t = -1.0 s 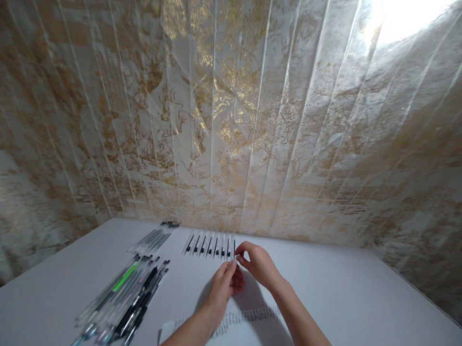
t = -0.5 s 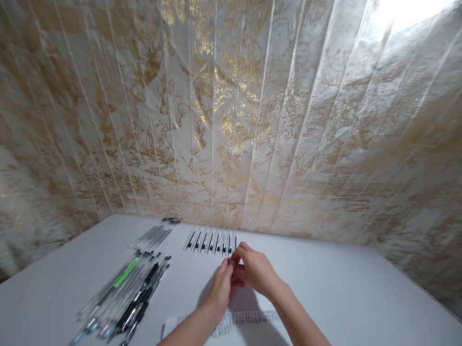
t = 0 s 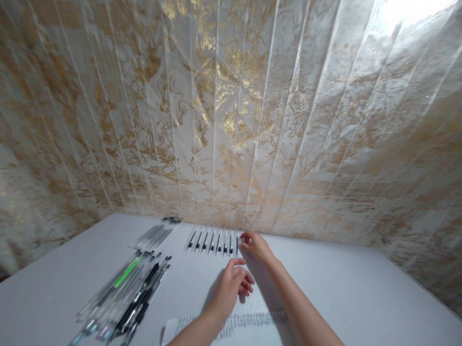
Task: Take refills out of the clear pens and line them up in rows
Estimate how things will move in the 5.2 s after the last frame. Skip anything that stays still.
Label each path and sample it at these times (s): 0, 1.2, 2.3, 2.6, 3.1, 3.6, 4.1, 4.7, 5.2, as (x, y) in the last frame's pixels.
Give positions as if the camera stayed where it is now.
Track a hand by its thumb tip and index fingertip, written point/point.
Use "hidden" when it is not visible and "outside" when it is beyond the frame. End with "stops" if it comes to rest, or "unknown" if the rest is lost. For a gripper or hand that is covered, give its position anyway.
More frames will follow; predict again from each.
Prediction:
small black pen end cap: hidden hidden (243, 241) (250, 247) (242, 256) (233, 262) (220, 269) (216, 270) (215, 275)
left hand: (247, 268)/(244, 265) (249, 272)/(248, 269) (255, 291)/(262, 293) (255, 293)/(263, 294) (254, 294)/(262, 295) (255, 297)/(262, 297) (261, 324)/(273, 329) (268, 343)/outside (275, 345)/outside
right hand: (243, 245)/(240, 239) (245, 245)/(241, 238) (250, 247)/(242, 241) (253, 251)/(247, 247) (248, 250)/(246, 254) (244, 265)/(235, 261) (227, 269)/(221, 267) (220, 275)/(213, 267) (224, 279)/(213, 276)

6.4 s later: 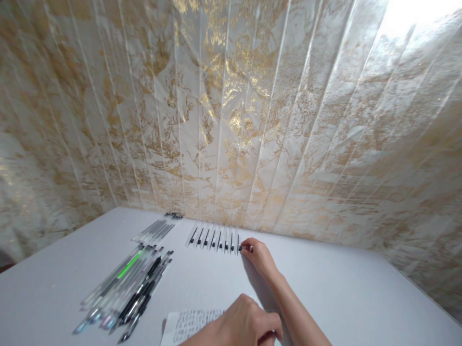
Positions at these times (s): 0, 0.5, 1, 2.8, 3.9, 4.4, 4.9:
clear pen barrel: hidden hidden hidden (194, 231) (251, 313) (248, 315) (248, 313)
small black pen end cap: hidden hidden hidden (210, 219) (274, 305) (270, 308) (268, 307)
left hand: (265, 333)/(276, 339) (266, 335)/(277, 339) (265, 333)/(277, 337) (177, 244)/(181, 246) (229, 318)/(234, 332) (228, 321)/(236, 319) (228, 315)/(231, 330)
right hand: (244, 251)/(241, 247) (246, 250)/(239, 248) (245, 251)/(240, 249) (306, 313)/(295, 307) (274, 300)/(282, 321) (272, 305)/(277, 322) (269, 309)/(267, 307)

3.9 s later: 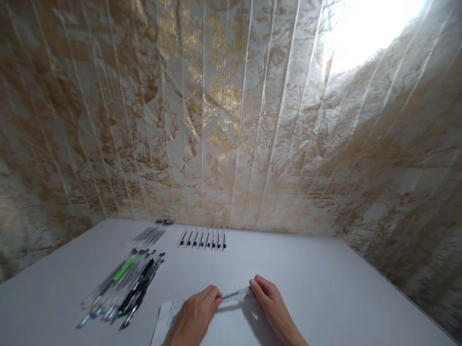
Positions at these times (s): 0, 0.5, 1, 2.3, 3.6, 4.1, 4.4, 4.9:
clear pen barrel: (233, 293) (231, 295) (231, 294) (235, 294) (231, 247) (228, 242) stops
black ink refill: hidden hidden hidden (239, 292) (236, 245) (234, 245) stops
left hand: (215, 300)/(219, 310) (215, 303)/(221, 300) (215, 298)/(218, 311) (217, 309)/(228, 286) (228, 270)/(229, 261) (226, 268)/(227, 256) stops
right hand: (250, 279)/(258, 296) (249, 283)/(254, 297) (247, 287)/(246, 287) (260, 273)/(251, 273) (236, 261)/(239, 250) (231, 254)/(235, 247) (231, 253)/(234, 243) (230, 255)/(229, 237)

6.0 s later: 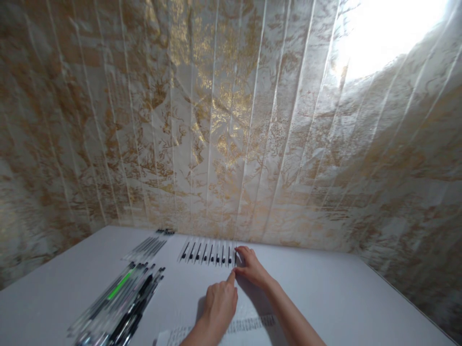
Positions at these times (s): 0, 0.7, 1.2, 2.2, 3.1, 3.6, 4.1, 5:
left hand: (231, 289)/(233, 272) (231, 276)/(236, 265) (231, 273)/(230, 257) (217, 276)/(224, 258) stops
right hand: (237, 269)/(233, 250) (245, 264)/(237, 247) (233, 287)/(229, 277) (240, 255)/(237, 251) (249, 254)/(250, 257) (249, 266)/(248, 262) (248, 262)/(251, 267) (243, 266)/(239, 263)

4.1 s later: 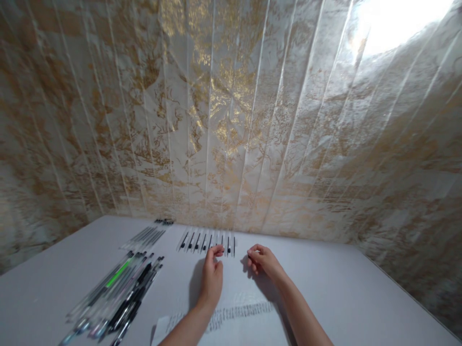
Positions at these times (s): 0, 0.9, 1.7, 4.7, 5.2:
small black pen end cap: (248, 254) (238, 252) (237, 251) (238, 258) (238, 258)
right hand: (247, 252)/(249, 257) (242, 255)/(237, 252) (240, 254)/(237, 251) unknown

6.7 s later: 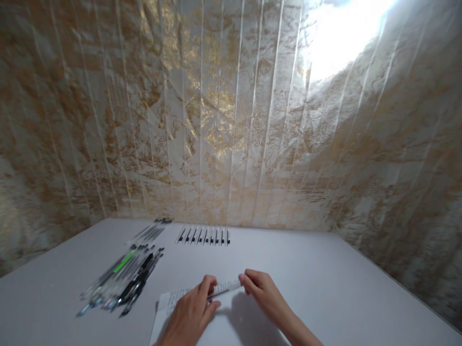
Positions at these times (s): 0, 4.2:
clear pen barrel: (224, 290) (231, 237)
right hand: (239, 275)/(249, 293) (240, 251)/(234, 237)

